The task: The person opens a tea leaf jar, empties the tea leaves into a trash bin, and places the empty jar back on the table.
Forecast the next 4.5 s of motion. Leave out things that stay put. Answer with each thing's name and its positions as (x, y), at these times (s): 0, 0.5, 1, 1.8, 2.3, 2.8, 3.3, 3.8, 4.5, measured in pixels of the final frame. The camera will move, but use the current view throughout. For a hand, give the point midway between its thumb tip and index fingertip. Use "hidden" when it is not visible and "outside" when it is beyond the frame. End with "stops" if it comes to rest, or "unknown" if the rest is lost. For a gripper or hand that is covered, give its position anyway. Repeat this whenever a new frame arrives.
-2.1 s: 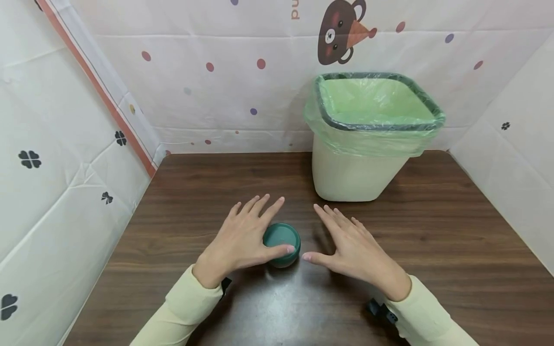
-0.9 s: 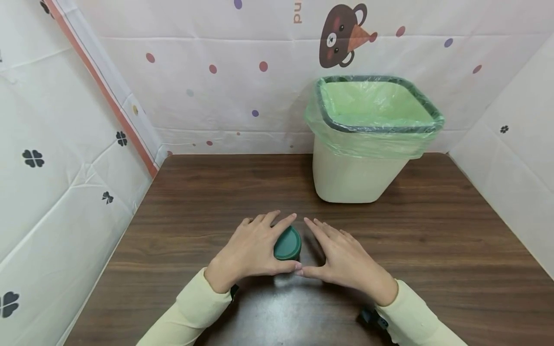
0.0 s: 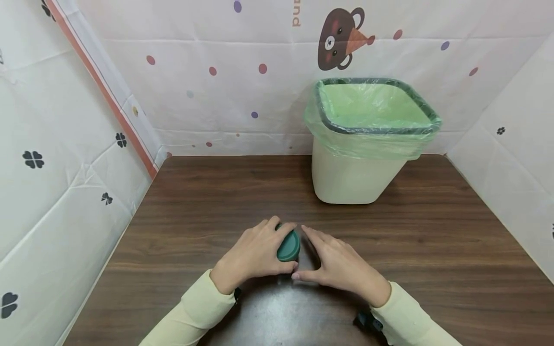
clear glass tea jar: (288, 261) (293, 259) (297, 258) (309, 258) (311, 257) (313, 257) (317, 257) (321, 264) hidden
green jar lid: (287, 245) (289, 245) (290, 244) (294, 244) (296, 242) (298, 243) (301, 245) (305, 257) (305, 263)
left hand: (298, 247) (297, 247) (297, 246) (303, 247) (305, 245) (308, 244) (315, 243) (327, 260) (325, 264)
right hand: (299, 251) (298, 252) (295, 252) (293, 254) (292, 252) (295, 252) (299, 254) (303, 266) (296, 274)

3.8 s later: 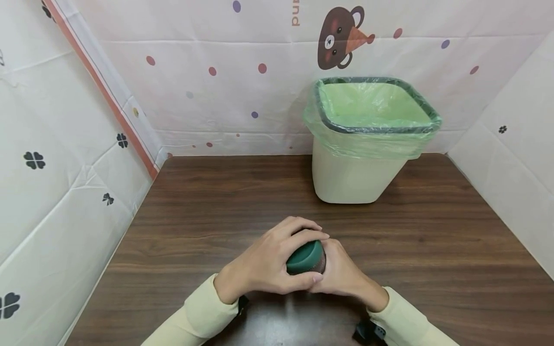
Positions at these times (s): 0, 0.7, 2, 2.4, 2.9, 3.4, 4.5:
left hand: (326, 260) (325, 264) (324, 245) (325, 245) (330, 254) (330, 266) (326, 252)

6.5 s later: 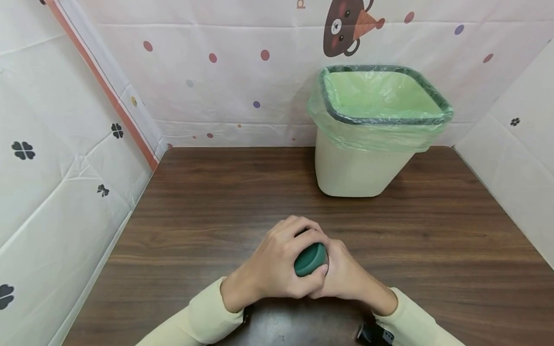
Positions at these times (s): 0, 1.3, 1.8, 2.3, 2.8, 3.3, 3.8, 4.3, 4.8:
clear glass tea jar: hidden (327, 263) (330, 279) (331, 277) (329, 275) (328, 273) (326, 271) (331, 286) (325, 268)
green jar lid: (310, 259) (310, 259) (311, 275) (313, 277) (312, 262) (312, 263) (310, 267) (309, 283) (306, 264)
left hand: (329, 258) (332, 260) (335, 284) (335, 281) (330, 262) (331, 262) (334, 267) (333, 292) (325, 262)
right hand: (305, 271) (305, 268) (305, 275) (308, 283) (298, 269) (300, 271) (304, 276) (306, 290) (303, 275)

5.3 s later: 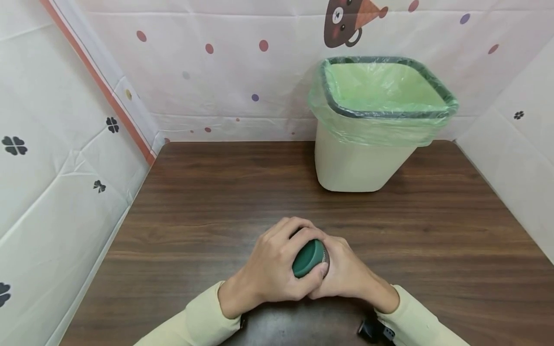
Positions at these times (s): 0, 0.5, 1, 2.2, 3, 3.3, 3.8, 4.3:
clear glass tea jar: (325, 261) (322, 262) (321, 259) (324, 257) (326, 253) (327, 251) (329, 249) (330, 248)
green jar lid: (307, 258) (302, 250) (300, 249) (297, 247) stops
left hand: (326, 254) (320, 245) (318, 243) (316, 243) (315, 245) (313, 245) (313, 249) (312, 253)
right hand: (304, 267) (303, 261) (304, 261) (311, 260) (315, 257) (317, 255) (321, 253) (324, 253)

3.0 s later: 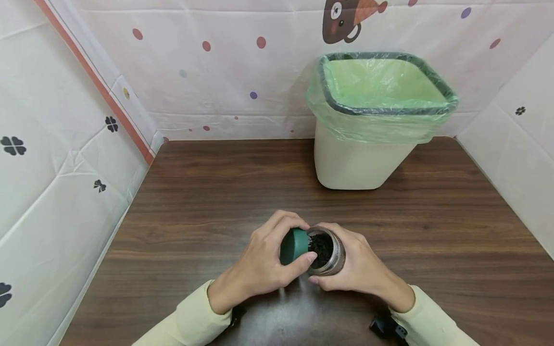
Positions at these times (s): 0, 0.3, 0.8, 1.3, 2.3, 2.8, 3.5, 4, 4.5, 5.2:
clear glass tea jar: (325, 252) (326, 250) (328, 247) (329, 246) (332, 245) (334, 244) (337, 243) (338, 242) stops
green jar lid: (294, 246) (293, 246) (293, 246) (293, 246) (291, 247) (292, 249) (292, 252) (292, 256) stops
left hand: (313, 244) (311, 244) (311, 247) (310, 251) (307, 256) (305, 258) (302, 261) (299, 265) (298, 267) (301, 263)
right hand: (314, 256) (316, 254) (320, 251) (322, 251) (326, 249) (327, 248) (330, 246) (333, 245) (334, 245) (337, 242)

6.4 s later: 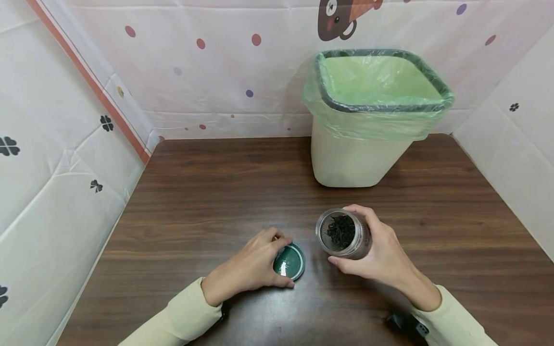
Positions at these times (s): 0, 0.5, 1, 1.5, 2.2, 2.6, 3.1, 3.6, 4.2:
clear glass tea jar: (343, 234) (345, 232) (347, 231) (350, 227) (357, 222) (360, 218) (366, 213) (372, 209) (381, 203)
left hand: (295, 265) (298, 255) (298, 243) (298, 235) (298, 224) (299, 220) (306, 215) stops
right hand: (342, 236) (343, 236) (345, 235) (348, 230) (357, 224) (359, 220) (366, 217) (372, 211) (382, 205)

